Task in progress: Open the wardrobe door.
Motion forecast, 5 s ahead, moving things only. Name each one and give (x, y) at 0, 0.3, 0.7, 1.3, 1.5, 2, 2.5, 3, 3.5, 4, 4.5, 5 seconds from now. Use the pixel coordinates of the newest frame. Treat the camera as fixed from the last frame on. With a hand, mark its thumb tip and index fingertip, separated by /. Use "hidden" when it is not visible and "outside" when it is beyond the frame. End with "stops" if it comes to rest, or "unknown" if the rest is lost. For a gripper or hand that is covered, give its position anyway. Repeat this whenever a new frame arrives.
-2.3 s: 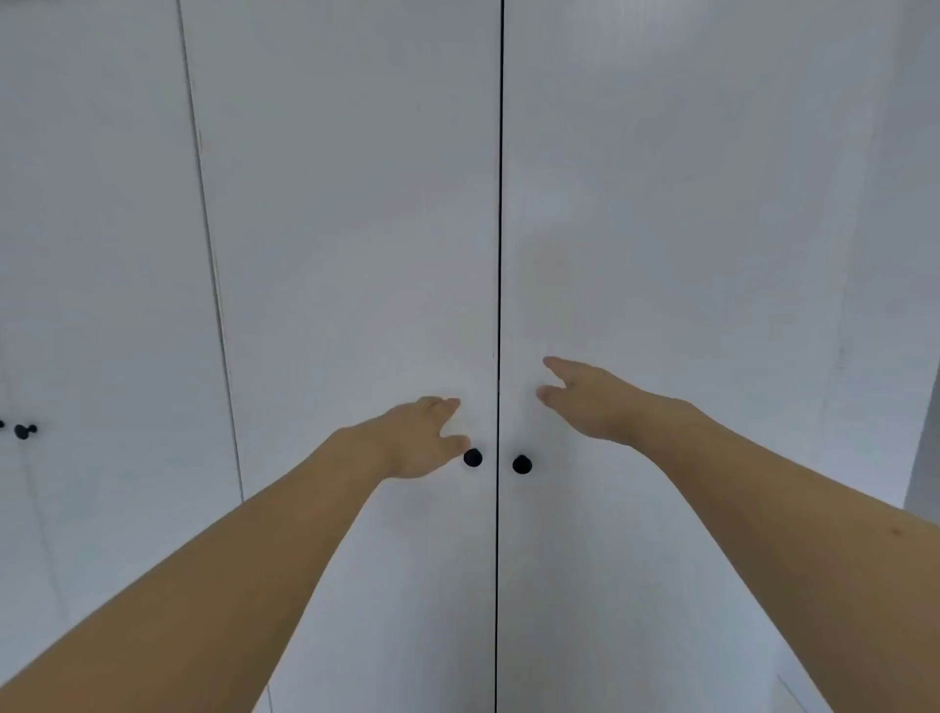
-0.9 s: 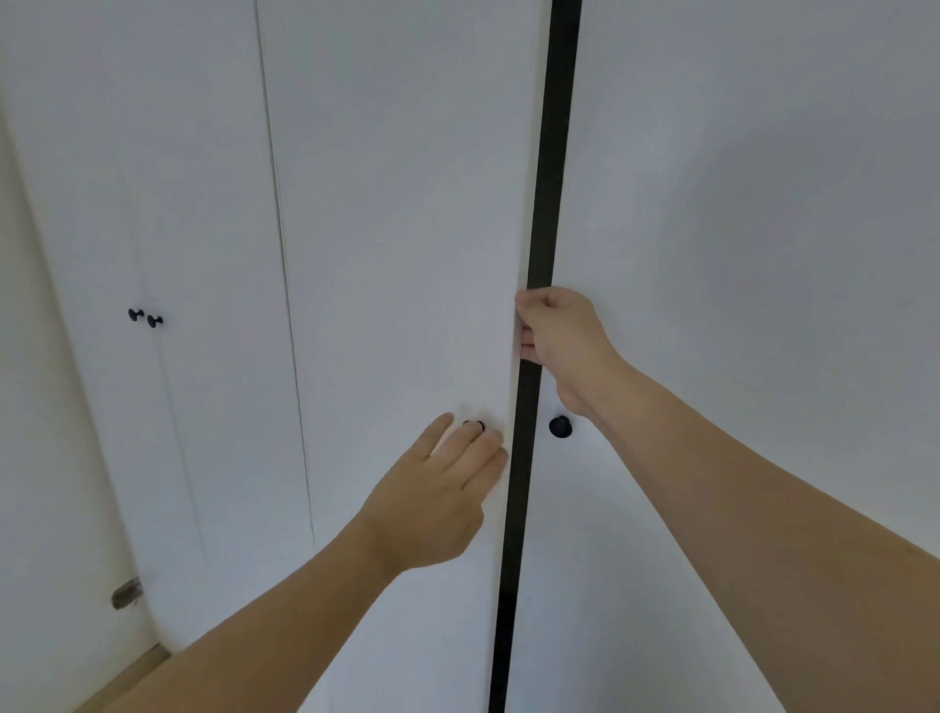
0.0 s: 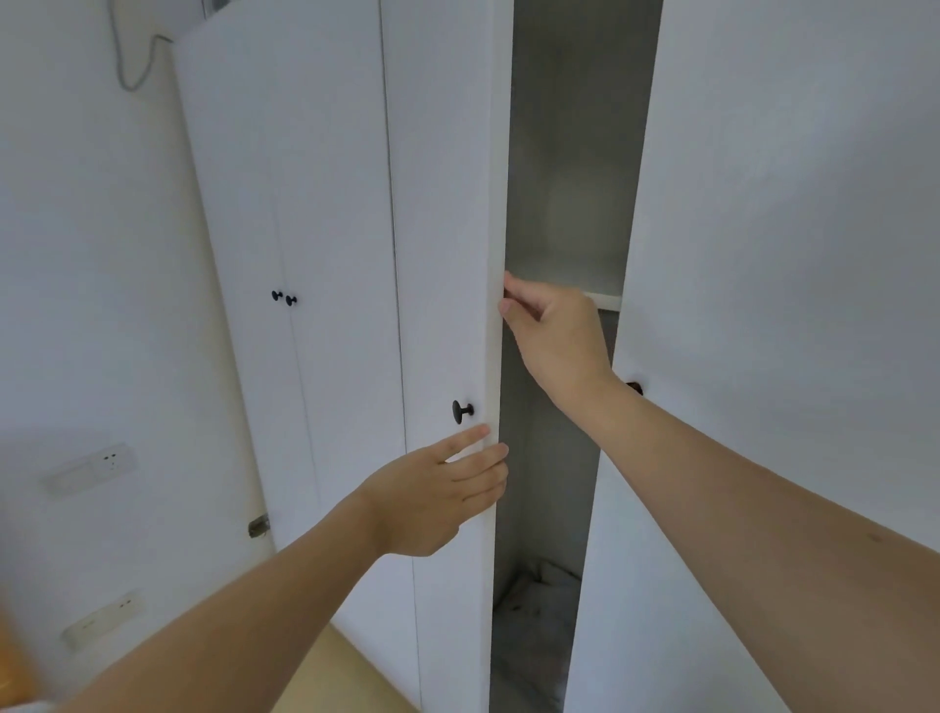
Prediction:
white wardrobe door with black knob: (448, 353) (420, 365) (367, 384) (309, 364) (298, 358) (278, 318) stops
white wardrobe door with black knob: (778, 338) (778, 338) (778, 338) (778, 338) (778, 338) (778, 338) (778, 338) (750, 261) (680, 379) (750, 531) outside outside
left hand: (460, 500)/(495, 468) (396, 507)/(439, 478) (275, 525)/(350, 492) (136, 497)/(206, 463) (112, 485)/(168, 446) (289, 420)/(285, 408) (511, 402)/(519, 364) (600, 395)/(622, 414) (593, 431)/(593, 465) (690, 651)/(647, 645) outside unknown
right hand: (509, 300)/(489, 271) (441, 320)/(434, 268) (332, 328)/(312, 265) (228, 292)/(157, 255) (226, 290)/(204, 250) (403, 295)/(394, 253) (583, 261)/(572, 226) (616, 266)/(637, 228) (590, 276)/(630, 228) (687, 337)/(698, 221) outside unknown

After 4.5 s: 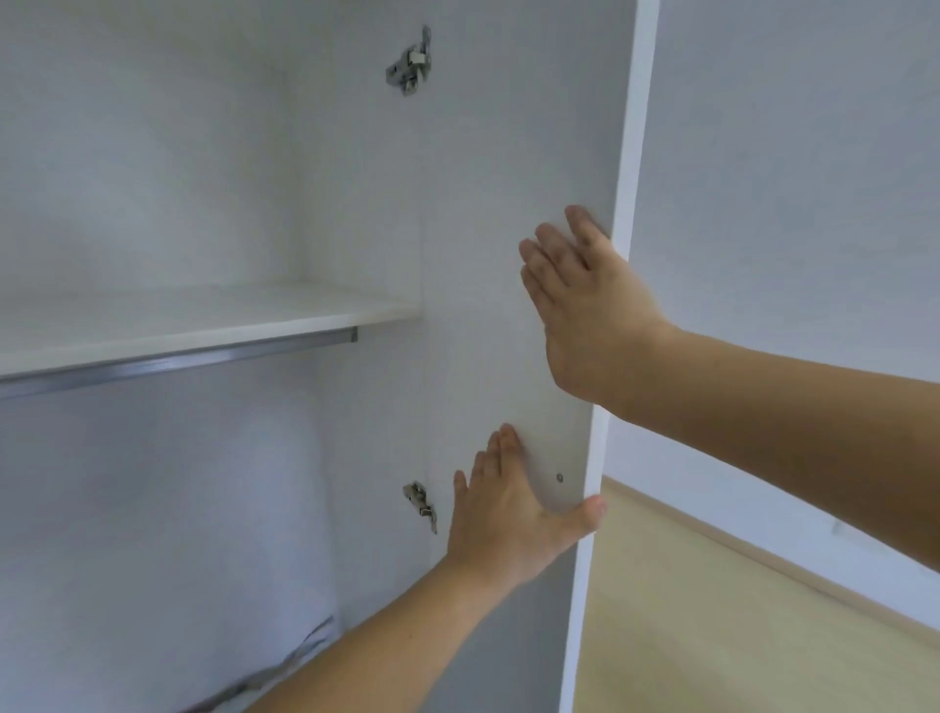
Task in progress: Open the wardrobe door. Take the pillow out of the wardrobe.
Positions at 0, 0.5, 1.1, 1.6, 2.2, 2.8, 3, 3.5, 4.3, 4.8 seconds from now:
white wardrobe door with black knob: (514, 368) (538, 353) (446, 558) stops
floral pillow: (279, 673) (279, 673) (279, 673) (279, 673) (279, 673) outside outside outside outside outside
left hand: (603, 498)/(511, 426) (675, 451)/(552, 400) (486, 487)/(431, 436) (174, 657)/(127, 627) outside outside outside outside outside outside
right hand: (538, 325)/(515, 253) (616, 316)/(593, 254) (495, 381)/(482, 324) (241, 573)/(226, 523) outside outside outside outside outside/(248, 691) outside

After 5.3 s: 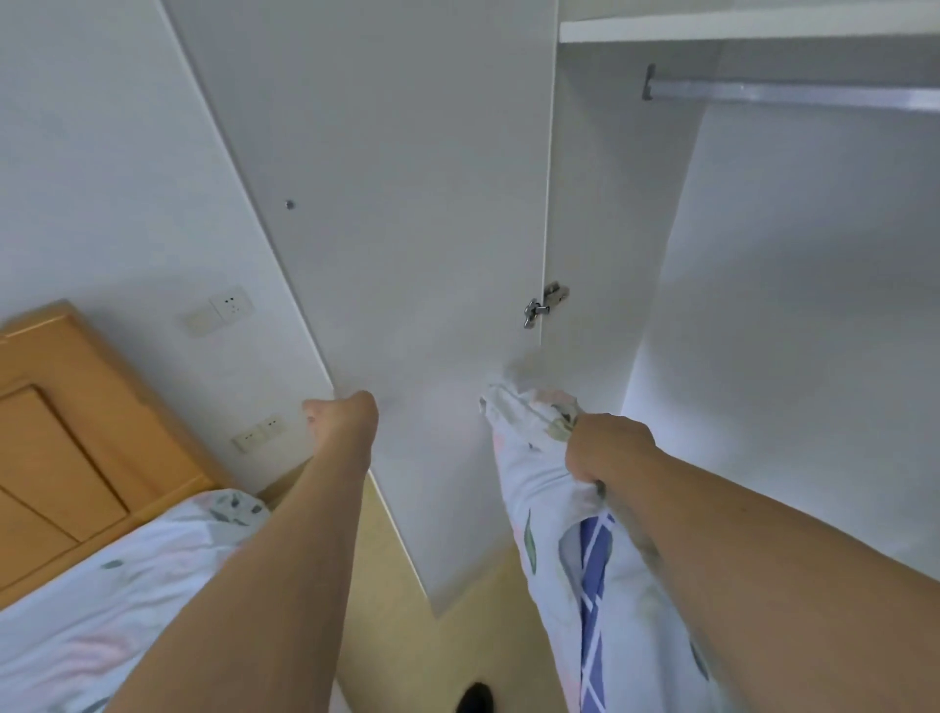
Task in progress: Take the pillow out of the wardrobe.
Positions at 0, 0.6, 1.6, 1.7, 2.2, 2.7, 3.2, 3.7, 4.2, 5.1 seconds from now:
white wardrobe door with black knob: (411, 250) (425, 264) (754, 223) (760, 198) (748, 118) (726, 126) (658, 248) stops
floral pillow: (602, 573) (508, 496) outside outside (848, 346) (801, 363) (768, 500) outside outside outside
left hand: (356, 400)/(318, 409) (387, 395)/(379, 419) (764, 432)/(709, 336) (775, 424)/(719, 332) (794, 388)/(786, 311) (768, 388)/(788, 327) (785, 501)/(846, 464) outside unknown
right hand: (589, 447)/(588, 441) (604, 461)/(603, 463) (818, 564)/(820, 556) (832, 564)/(833, 558) (844, 516)/(844, 512) (840, 520)/(842, 516) (830, 653)/(830, 646) outside unknown

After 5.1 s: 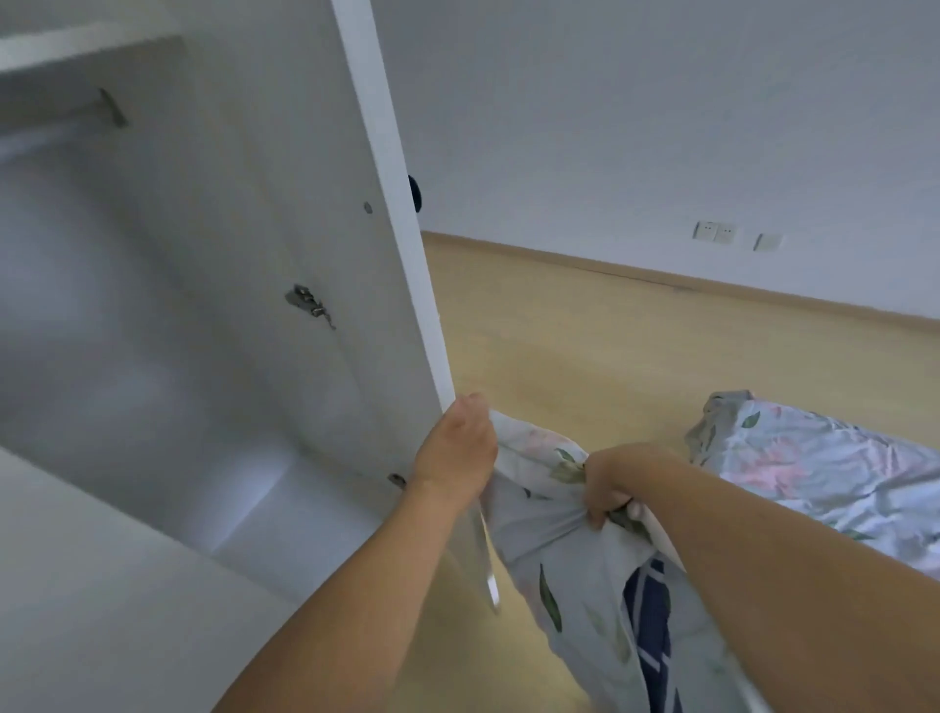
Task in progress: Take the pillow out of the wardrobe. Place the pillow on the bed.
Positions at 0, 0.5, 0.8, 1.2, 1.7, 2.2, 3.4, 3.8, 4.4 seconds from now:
white wardrobe door with black knob: (360, 279) (212, 343) (164, 326) (146, 310) (144, 285) (124, 331) hidden hidden hidden
floral pillow: (617, 581) (454, 610) (375, 642) (327, 597) (317, 506) (314, 535) hidden hidden hidden
left hand: (473, 448)/(471, 453) (263, 520)/(257, 460) (159, 514)/(158, 456) (137, 510)/(137, 452) (136, 500)/(126, 447) (234, 664)/(164, 620) unknown
right hand: (589, 522)/(605, 498) (440, 580)/(443, 527) (375, 608)/(384, 563) (311, 575)/(310, 550) (310, 503)/(294, 502) (293, 557)/(274, 569) unknown

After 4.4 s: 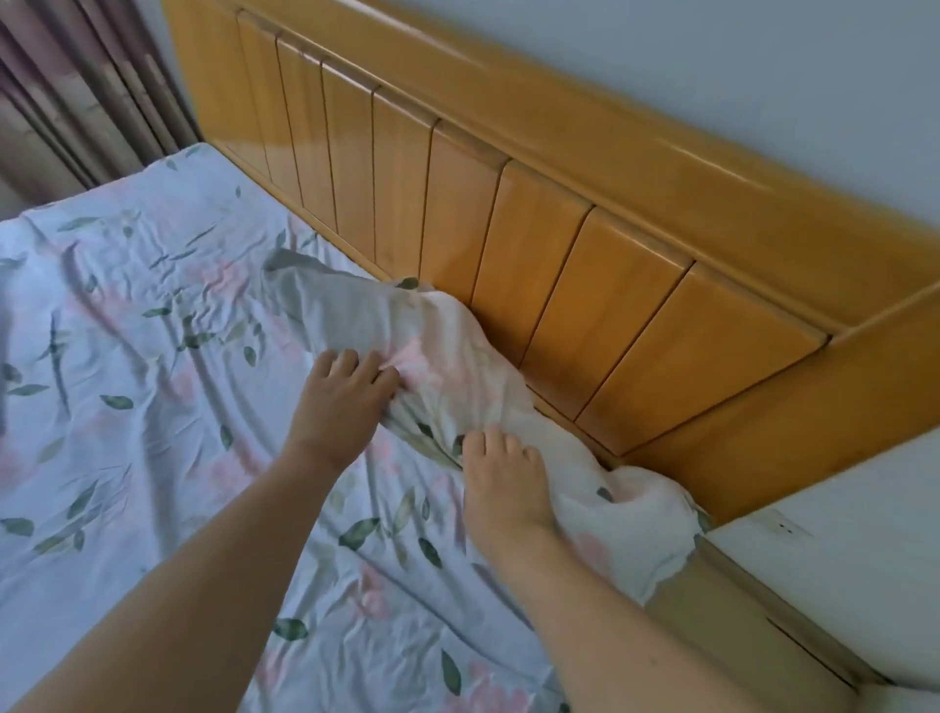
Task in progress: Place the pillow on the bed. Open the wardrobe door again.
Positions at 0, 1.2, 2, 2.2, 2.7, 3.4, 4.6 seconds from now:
floral pillow: (470, 412) (420, 457) (455, 510) (477, 531) (572, 645) hidden hidden
left hand: (353, 388)/(370, 383) (308, 417)/(306, 425) (420, 656)/(407, 658) (455, 625)/(459, 627) outside/(857, 614) unknown
right hand: (475, 510)/(474, 474) (442, 368)/(455, 364) (596, 567)/(616, 572) (623, 577)/(642, 555) outside unknown

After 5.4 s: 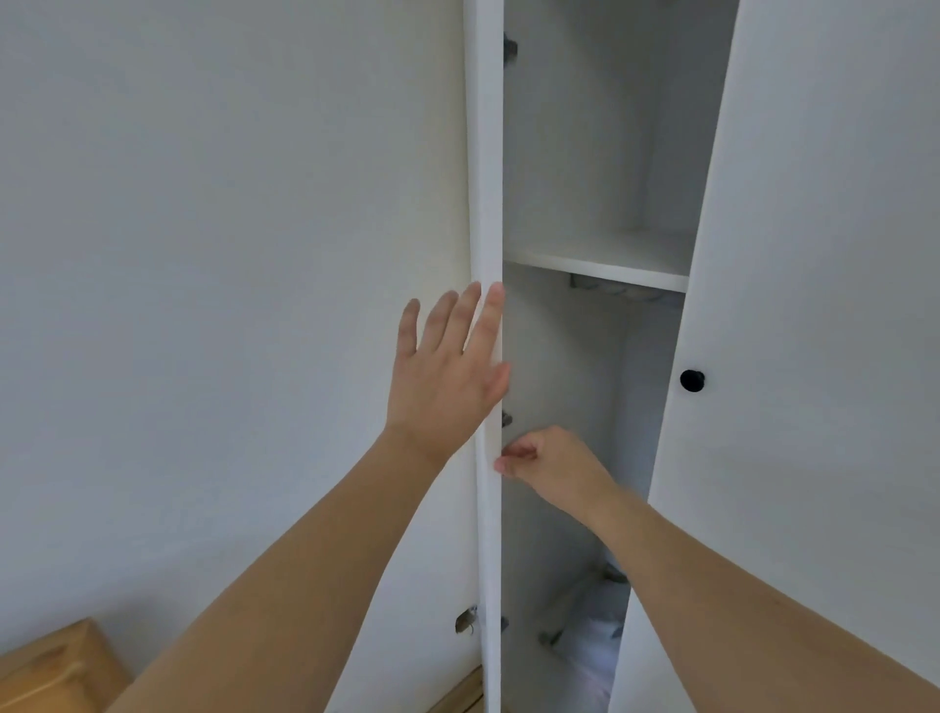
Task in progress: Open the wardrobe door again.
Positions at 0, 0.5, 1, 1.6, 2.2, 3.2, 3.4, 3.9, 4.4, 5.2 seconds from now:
white wardrobe door with black knob: (488, 353) (418, 336) (383, 317) (367, 314) (433, 295) (433, 295) (433, 295) (433, 295) (433, 295) hidden
white wardrobe door with black knob: (815, 353) (815, 353) (815, 353) (815, 353) (815, 353) (801, 305) (819, 303) (761, 342) (688, 527) hidden
left hand: (500, 357)/(486, 288) (382, 354)/(363, 309) (292, 351)/(278, 299) (255, 328)/(241, 285) (417, 332)/(403, 296) (653, 370)/(685, 364) (666, 371)/(677, 399) (637, 403)/(645, 411) (615, 538)/(602, 536) unknown
right hand: (493, 460)/(494, 461) (392, 454)/(414, 374) (373, 405)/(356, 338) (368, 386)/(332, 331) (531, 294)/(518, 238) (694, 258)/(695, 211) (690, 261)/(693, 210) (659, 274)/(669, 237) (645, 347)/(651, 360) unknown

